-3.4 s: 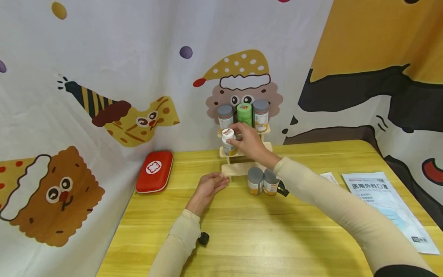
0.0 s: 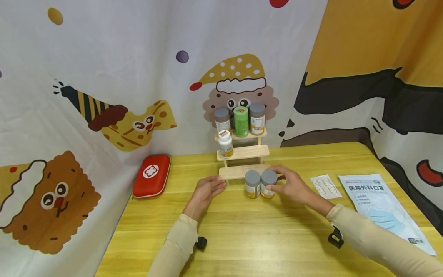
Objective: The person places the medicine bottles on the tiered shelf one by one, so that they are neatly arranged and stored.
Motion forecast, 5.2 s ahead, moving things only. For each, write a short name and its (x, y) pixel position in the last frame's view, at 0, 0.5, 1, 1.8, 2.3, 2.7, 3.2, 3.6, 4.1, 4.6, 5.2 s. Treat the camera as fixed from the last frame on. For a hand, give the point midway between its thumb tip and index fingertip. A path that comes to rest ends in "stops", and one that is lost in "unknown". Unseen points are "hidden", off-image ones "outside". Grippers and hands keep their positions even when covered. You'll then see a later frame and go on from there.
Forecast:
gray-capped medicine bottle: (269, 184) (269, 183) (270, 180) (268, 163) (260, 151) (251, 144) (244, 145) stops
right hand: (267, 179) (267, 180) (269, 177) (267, 160) (260, 146) (250, 140) (243, 140) (243, 135) (244, 135) (245, 134) (251, 138)

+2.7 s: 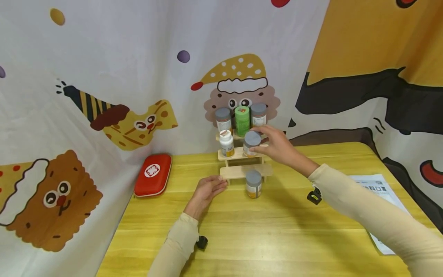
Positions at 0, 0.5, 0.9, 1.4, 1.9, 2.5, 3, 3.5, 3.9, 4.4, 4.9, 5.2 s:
gray-capped medicine bottle: (252, 144) (245, 144) stops
right hand: (251, 140) (244, 140) (245, 135) (245, 135) (246, 134) (252, 138) (254, 161) (254, 176) (254, 178) (254, 179) (256, 176) (260, 172)

